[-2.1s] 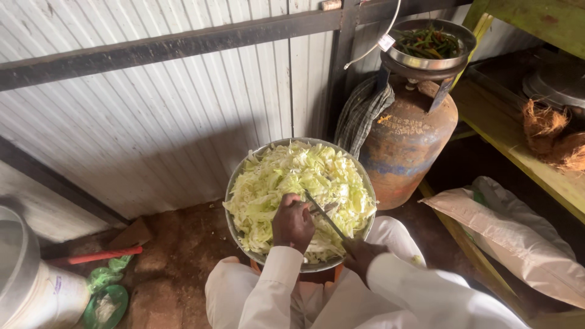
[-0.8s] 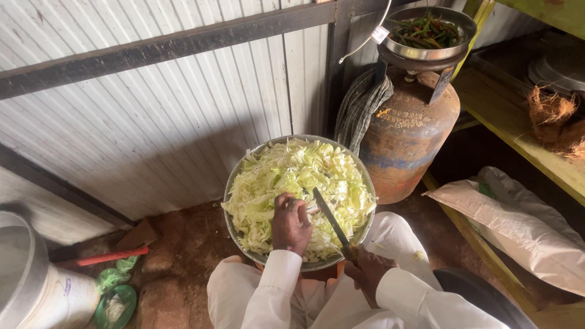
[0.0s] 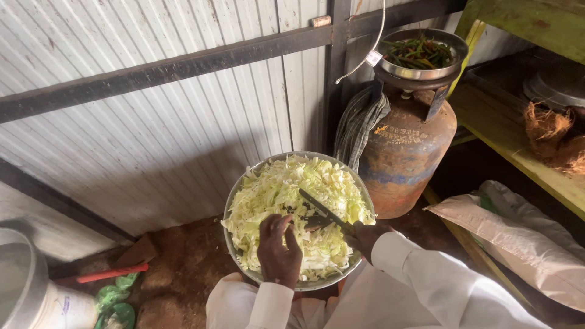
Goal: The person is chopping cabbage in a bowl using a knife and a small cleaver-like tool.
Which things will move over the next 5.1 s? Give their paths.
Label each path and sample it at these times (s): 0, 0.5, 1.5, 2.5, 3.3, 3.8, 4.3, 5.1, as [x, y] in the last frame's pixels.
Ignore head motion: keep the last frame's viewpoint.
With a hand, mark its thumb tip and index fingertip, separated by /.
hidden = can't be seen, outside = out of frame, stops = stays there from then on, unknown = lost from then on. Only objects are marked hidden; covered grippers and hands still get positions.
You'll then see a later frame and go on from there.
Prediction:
long dark-bladed knife: [332, 217] [327, 210] [364, 267] [410, 233] [406, 235] [407, 235] [396, 238] [393, 242]
handful of cabbage leaves: hidden hidden hidden hidden [363, 210] [342, 187] [315, 200] [293, 208]
left hand: [288, 227]/[288, 216] [296, 202]/[304, 184] [318, 198]/[324, 194] [364, 225]/[384, 214] [353, 213]/[359, 213] [343, 191]/[346, 175] [312, 194]/[313, 182] [286, 203]/[283, 192]
right hand: [345, 238]/[353, 237] [342, 232]/[346, 230] [392, 304]/[398, 293] [418, 262]/[428, 267] [413, 267]/[422, 266] [416, 269]/[419, 261] [406, 270]/[413, 268] [406, 279]/[407, 275]

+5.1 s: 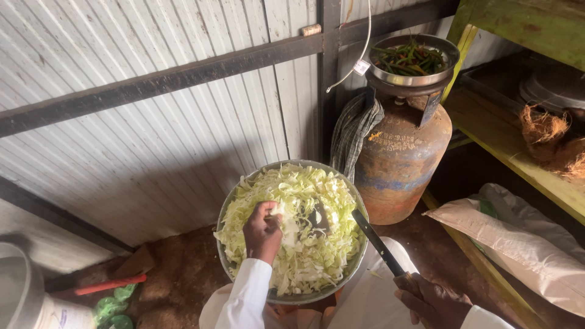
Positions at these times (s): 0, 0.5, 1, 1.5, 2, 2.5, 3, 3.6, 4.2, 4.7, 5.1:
long dark-bladed knife: [385, 254] [356, 246] [351, 256] [378, 261] [380, 259] [372, 263] [356, 259] [330, 254] [315, 252] [311, 244] [322, 265]
handful of cabbage leaves: [284, 219] [262, 216] [280, 227] [288, 223] [291, 228] [292, 236] [295, 234] [297, 232] [294, 239] [296, 239] [291, 240]
left hand: [276, 215]/[273, 203] [265, 218]/[265, 200] [288, 228]/[282, 203] [282, 220]/[284, 206] [278, 230]/[287, 211] [281, 240]/[294, 222] [288, 236]/[296, 222] [289, 239]/[291, 219] [291, 246]/[292, 236] [291, 248]/[294, 246] [287, 249]/[292, 246]
right hand: [398, 293]/[399, 287] [409, 281]/[409, 276] [421, 286]/[420, 280] [404, 296]/[402, 289] [412, 295]/[407, 283] [391, 306]/[392, 293] [381, 310]/[384, 301] [339, 290]/[336, 282] [320, 285]/[324, 280] [314, 275]/[320, 270] [337, 300]/[339, 283]

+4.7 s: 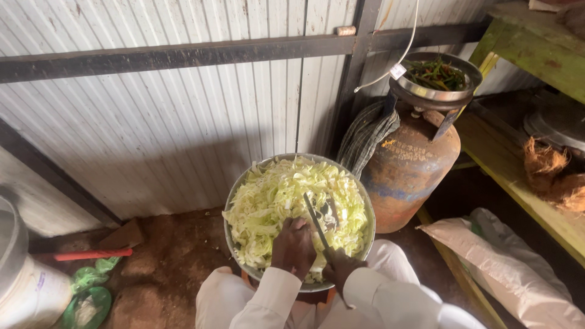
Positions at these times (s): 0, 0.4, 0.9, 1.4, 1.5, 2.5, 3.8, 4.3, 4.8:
long dark-bladed knife: [323, 238] [329, 260] [333, 253] [327, 244] [328, 243] [317, 243] [327, 246] [332, 240] [331, 238]
left hand: [305, 238]/[308, 236] [301, 238]/[306, 235] [308, 234]/[309, 233] [306, 234]/[308, 235] [307, 235]/[307, 233] [298, 243]/[303, 242] [308, 236]/[311, 234] [310, 230]/[312, 228] [310, 231]/[315, 219]
right hand: [323, 267]/[328, 264] [340, 296]/[343, 281] [341, 287]/[351, 285] [332, 275]/[341, 273] [335, 277]/[343, 276] [324, 280]/[324, 265] [336, 275]/[334, 264] [338, 269]/[342, 267] [333, 265]/[334, 256]

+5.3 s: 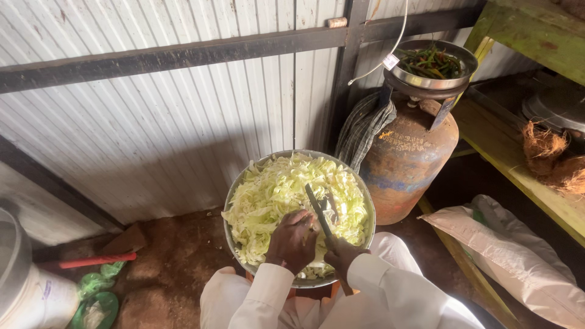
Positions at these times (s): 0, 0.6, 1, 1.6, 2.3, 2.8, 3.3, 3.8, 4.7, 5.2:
long dark-bladed knife: [324, 227] [334, 239] [326, 231] [318, 229] [343, 257] [335, 235] [332, 233] [327, 227] [342, 248] [342, 232]
handful of cabbage leaves: [314, 223] [311, 220] [308, 222] [308, 222] [309, 218] [308, 218] [309, 215] [310, 214] [313, 214] [302, 214]
left hand: [313, 231]/[311, 217] [308, 224]/[308, 215] [309, 223]/[308, 216] [306, 224]/[308, 221] [303, 220]/[304, 216] [308, 222]/[305, 217] [307, 214]/[308, 211] [306, 220]/[310, 218] [308, 219]/[312, 217] [296, 216]/[302, 210]
right hand: [327, 255]/[329, 250] [343, 275]/[346, 273] [334, 263]/[340, 264] [324, 265]/[328, 257] [356, 287]/[361, 280] [346, 269]/[353, 271] [343, 259]/[349, 271] [339, 269]/[339, 258] [355, 291]/[365, 287] [347, 268]/[356, 261]

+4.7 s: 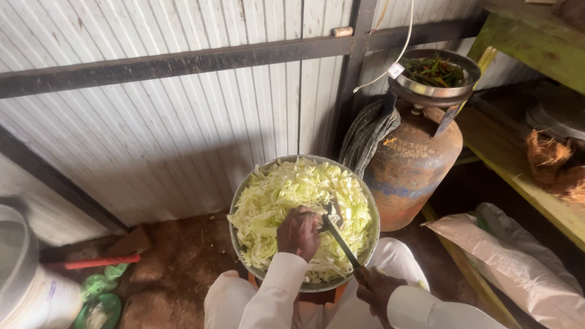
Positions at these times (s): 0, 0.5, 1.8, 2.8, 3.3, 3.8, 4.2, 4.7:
long dark-bladed knife: [346, 250] [345, 234] [341, 238] [343, 238] [342, 236] [343, 242] [346, 239] [360, 238]
left hand: [312, 220]/[316, 218] [301, 217]/[306, 212] [269, 179]/[281, 173] [260, 161]/[269, 154] [267, 171]/[274, 161] [268, 169]/[276, 150] [281, 164]/[279, 150] [317, 211]/[328, 191]
right hand: [359, 293]/[368, 289] [351, 270]/[360, 264] [352, 273]/[358, 257] [353, 272]/[356, 264] [355, 277]/[357, 266] [355, 283]/[360, 272] [359, 284]/[365, 274] [372, 279]/[377, 281]

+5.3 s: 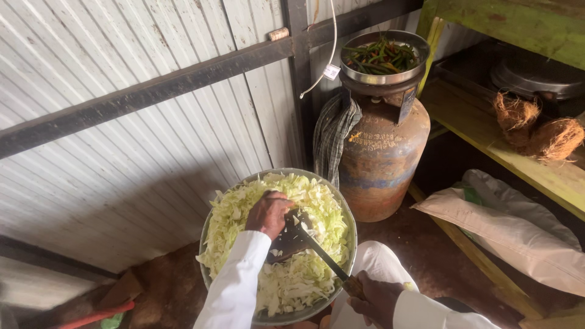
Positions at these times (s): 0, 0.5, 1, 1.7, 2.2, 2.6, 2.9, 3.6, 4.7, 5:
long dark-bladed knife: [328, 261] [335, 260] [336, 258] [306, 236] [302, 230] [305, 242] [308, 248] [307, 258] [298, 243] [290, 235]
left hand: [280, 209]/[291, 205] [279, 203]/[289, 201] [269, 205]/[281, 197] [219, 306]/[216, 285] [212, 307]/[207, 289] [222, 300]/[212, 283] [235, 290]/[228, 283] [251, 296]/[249, 288] [295, 306]/[293, 296] [298, 308]/[294, 294]
right hand: [349, 300]/[358, 294] [361, 304]/[368, 297] [356, 301]/[363, 296] [320, 257]/[330, 254] [309, 251]/[315, 242] [308, 260]/[317, 262] [316, 267]/[327, 268] [317, 283]/[330, 285] [301, 286]/[313, 278] [298, 280]/[303, 268]

